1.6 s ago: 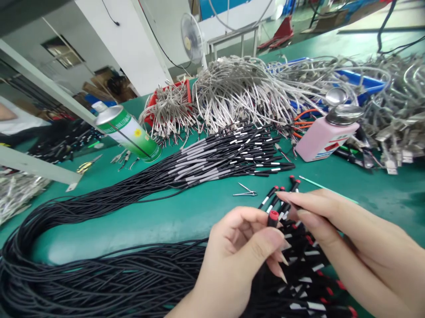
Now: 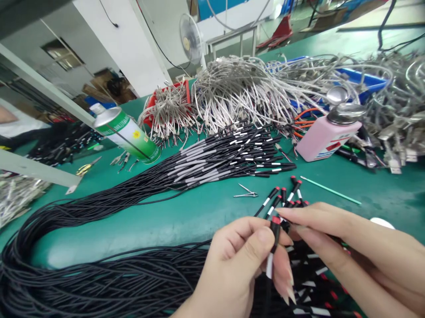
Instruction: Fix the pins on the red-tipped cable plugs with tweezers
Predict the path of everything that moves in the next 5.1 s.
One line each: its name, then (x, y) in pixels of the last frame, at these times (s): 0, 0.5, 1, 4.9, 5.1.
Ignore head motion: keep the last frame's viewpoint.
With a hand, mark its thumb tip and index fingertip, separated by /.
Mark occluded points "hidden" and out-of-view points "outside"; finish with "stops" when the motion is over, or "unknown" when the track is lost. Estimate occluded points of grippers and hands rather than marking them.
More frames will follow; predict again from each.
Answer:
metal tweezers: hidden hidden (309, 214) outside outside
bundle of red-tipped black cables: (139, 281) (139, 281) (139, 281) (139, 281) (195, 312)
left hand: (272, 227)/(289, 242) (271, 227)/(281, 243) (279, 233)/(290, 251) outside outside/(314, 312)
right hand: (304, 239)/(278, 216) (310, 244)/(280, 216) (308, 231)/(286, 201) outside outside

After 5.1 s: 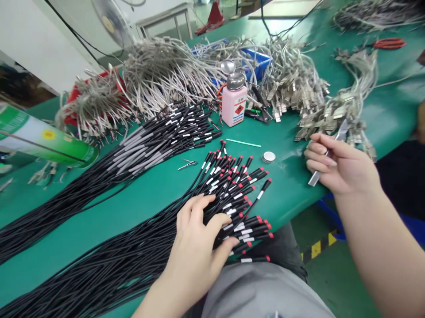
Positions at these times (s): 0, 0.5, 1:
bundle of red-tipped black cables: (133, 261) (119, 265) (127, 262)
left hand: (226, 234)/(230, 223) (212, 211)/(213, 209) (215, 225)/(223, 223)

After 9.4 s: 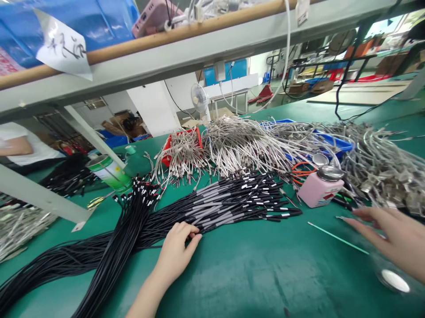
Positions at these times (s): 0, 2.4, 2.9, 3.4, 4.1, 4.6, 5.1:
bundle of grey-sleeved black cables: (206, 210) (217, 274) (216, 270) (232, 284) (225, 301) stops
handful of grey-sleeved black cables: hidden hidden hidden hidden (220, 221) (200, 234) (158, 227)
left hand: (199, 234)/(199, 236) (221, 304)/(206, 280) (220, 273)/(216, 246) (229, 261)/(221, 239) (217, 245)/(217, 240) (204, 251)/(208, 252) (174, 229)/(174, 234)

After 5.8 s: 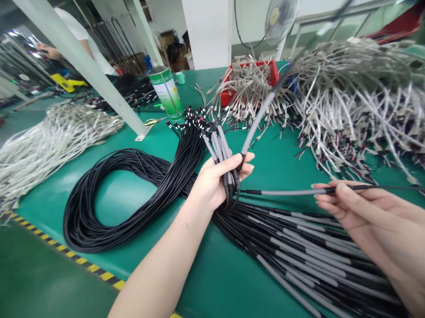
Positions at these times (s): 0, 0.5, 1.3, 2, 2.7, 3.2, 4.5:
handful of grey-sleeved black cables: (224, 155) (224, 150) (269, 166) (278, 166) (271, 161) (272, 159) (274, 165)
left hand: (246, 158)/(241, 157) (244, 157)/(238, 154) (293, 200)/(278, 186) (295, 201)/(286, 196) (283, 185)/(276, 182) (283, 186)/(276, 183) (293, 201)/(288, 198)
right hand: (337, 188)/(334, 190) (344, 180)/(341, 185) (342, 196)/(329, 176) (376, 198)/(358, 188) (371, 198)/(363, 201) (371, 199)/(359, 199) (364, 204)/(347, 196)

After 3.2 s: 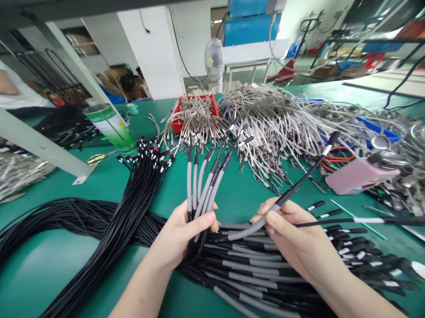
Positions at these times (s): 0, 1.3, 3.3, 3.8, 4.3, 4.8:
handful of grey-sleeved black cables: (205, 190) (205, 196) (206, 201) (223, 212) (227, 220) (236, 226)
left hand: (215, 213)/(214, 209) (218, 229)/(220, 224) (215, 217)/(222, 213) (231, 243)/(234, 230) (223, 221)/(229, 228) (227, 234)/(226, 239)

